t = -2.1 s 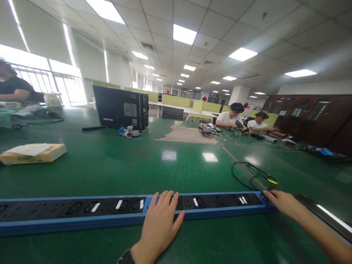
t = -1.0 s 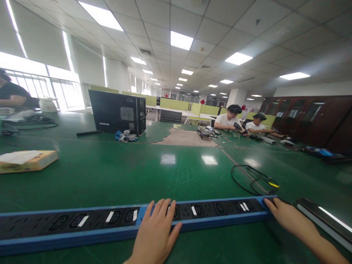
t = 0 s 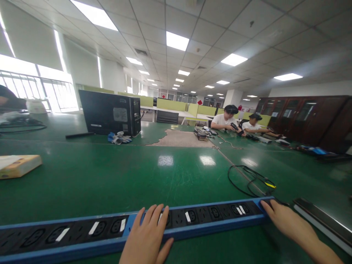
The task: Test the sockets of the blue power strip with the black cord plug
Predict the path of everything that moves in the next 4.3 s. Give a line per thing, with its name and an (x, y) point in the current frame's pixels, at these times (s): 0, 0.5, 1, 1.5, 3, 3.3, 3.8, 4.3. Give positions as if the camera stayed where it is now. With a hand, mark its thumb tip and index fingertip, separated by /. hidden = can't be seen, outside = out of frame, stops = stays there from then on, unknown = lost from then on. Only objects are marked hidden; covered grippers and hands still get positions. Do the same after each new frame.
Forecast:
black power cord with plug: (276, 201) (277, 201) (269, 203) (261, 205) (235, 207) (233, 208) (231, 211) (224, 202)
right hand: (266, 205)/(265, 212) (265, 202)/(268, 213) (264, 205)/(266, 210) (258, 196)/(269, 210) (230, 202)/(247, 215) (227, 202)/(241, 213) (225, 205)/(239, 218) (217, 197)/(234, 209)

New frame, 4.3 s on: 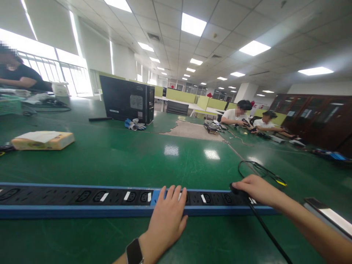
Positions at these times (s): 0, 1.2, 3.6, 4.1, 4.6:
black power cord with plug: (238, 190) (197, 198) (159, 196) stops
left hand: (188, 214)/(187, 190) (189, 215)/(187, 191) (164, 191)/(146, 218) (165, 193)/(149, 218) (167, 193)/(149, 216)
right hand: (231, 184)/(247, 196) (194, 193)/(201, 206) unknown

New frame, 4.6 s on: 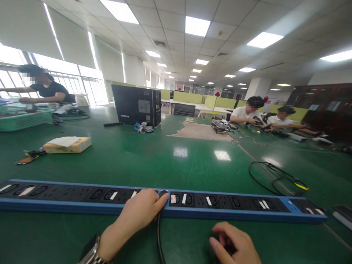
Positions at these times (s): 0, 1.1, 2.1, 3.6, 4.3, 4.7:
black power cord with plug: (163, 196) (163, 198) (162, 197) (122, 191) stops
left hand: (171, 194)/(153, 215) (169, 199)/(172, 192) (166, 195)/(155, 207) (125, 191)/(113, 200) stops
right hand: (214, 238)/(215, 237) (207, 208)/(209, 216) (200, 214)/(194, 199) (175, 247)/(170, 226) (159, 260)/(164, 251) (160, 257)/(167, 247)

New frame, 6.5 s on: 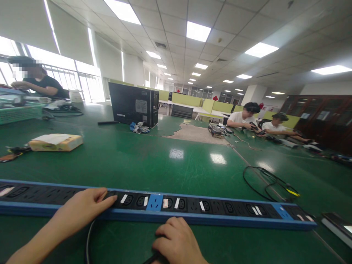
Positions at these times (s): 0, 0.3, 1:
black power cord with plug: (111, 196) (110, 195) (105, 189)

